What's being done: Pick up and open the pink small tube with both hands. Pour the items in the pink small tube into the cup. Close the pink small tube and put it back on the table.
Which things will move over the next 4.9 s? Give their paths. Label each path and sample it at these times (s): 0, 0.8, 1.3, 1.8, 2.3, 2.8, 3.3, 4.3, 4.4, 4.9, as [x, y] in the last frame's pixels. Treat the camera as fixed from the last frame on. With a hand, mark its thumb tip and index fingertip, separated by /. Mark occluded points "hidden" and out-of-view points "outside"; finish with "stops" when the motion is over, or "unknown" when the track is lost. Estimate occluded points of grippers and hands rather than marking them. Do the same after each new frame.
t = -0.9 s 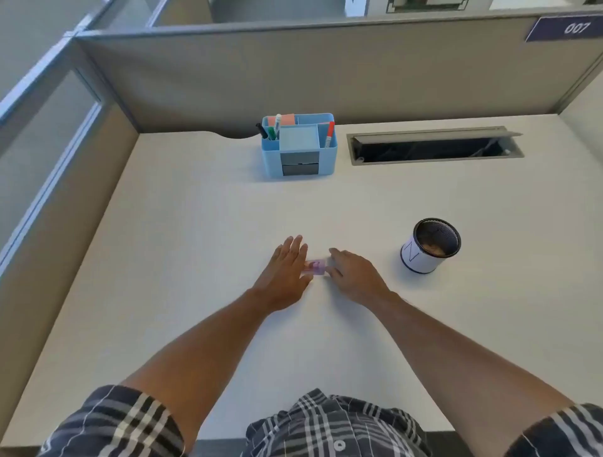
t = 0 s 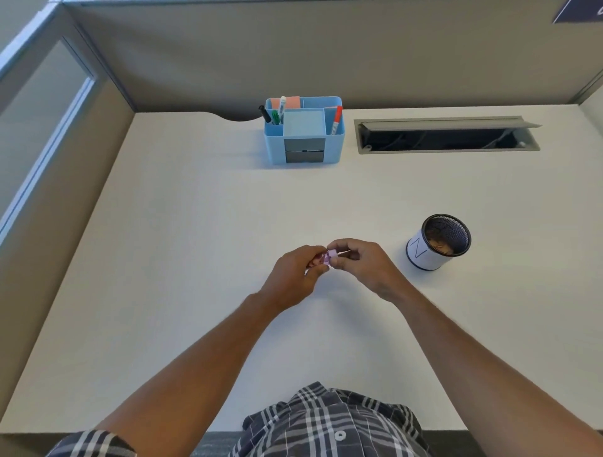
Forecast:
small translucent pink tube: [319, 259] [324, 258] [324, 255] [383, 234] [440, 220] [443, 225] [428, 211] [426, 215] [428, 215] [432, 214]
small pink tube cap: [333, 253] [338, 253] [348, 245] [442, 215] [493, 223] [484, 220] [470, 221] [450, 214] stops
left hand: [325, 265]/[326, 252] [329, 260]/[333, 253] [322, 259]/[329, 246] [372, 246]/[377, 229] [434, 221]/[440, 202] [438, 220]/[450, 209] [415, 215]/[423, 204] [411, 223]/[416, 209] [411, 222]/[418, 209] [421, 222]/[425, 208]
right hand: [329, 260]/[327, 251] [335, 255]/[331, 252] [347, 251]/[344, 244] [442, 221]/[439, 215] [491, 227]/[494, 223] [480, 225]/[482, 221] [470, 225]/[470, 217] [450, 223]/[451, 205] stops

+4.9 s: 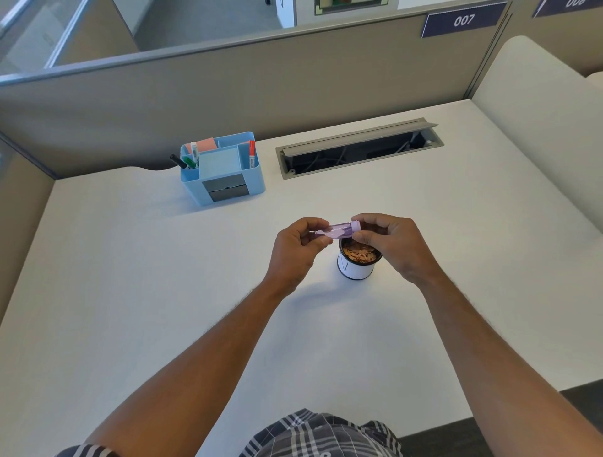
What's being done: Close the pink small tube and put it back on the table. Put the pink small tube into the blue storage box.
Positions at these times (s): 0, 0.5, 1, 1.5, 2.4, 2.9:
small translucent pink tube: [335, 231] [339, 229] [333, 228] [267, 235] [223, 164] [225, 168]
small pink tube cap: [355, 227] [359, 225] [352, 224] [279, 231] [232, 162] [234, 166]
left hand: [327, 241]/[328, 227] [326, 240]/[330, 223] [320, 237]/[326, 222] [260, 241]/[261, 229] [213, 171]/[216, 163] [210, 173]/[215, 167]
right hand: [355, 234]/[352, 220] [358, 231]/[355, 222] [349, 229]/[347, 221] [280, 241]/[285, 234] [247, 275]/[256, 255] [246, 274]/[255, 254]

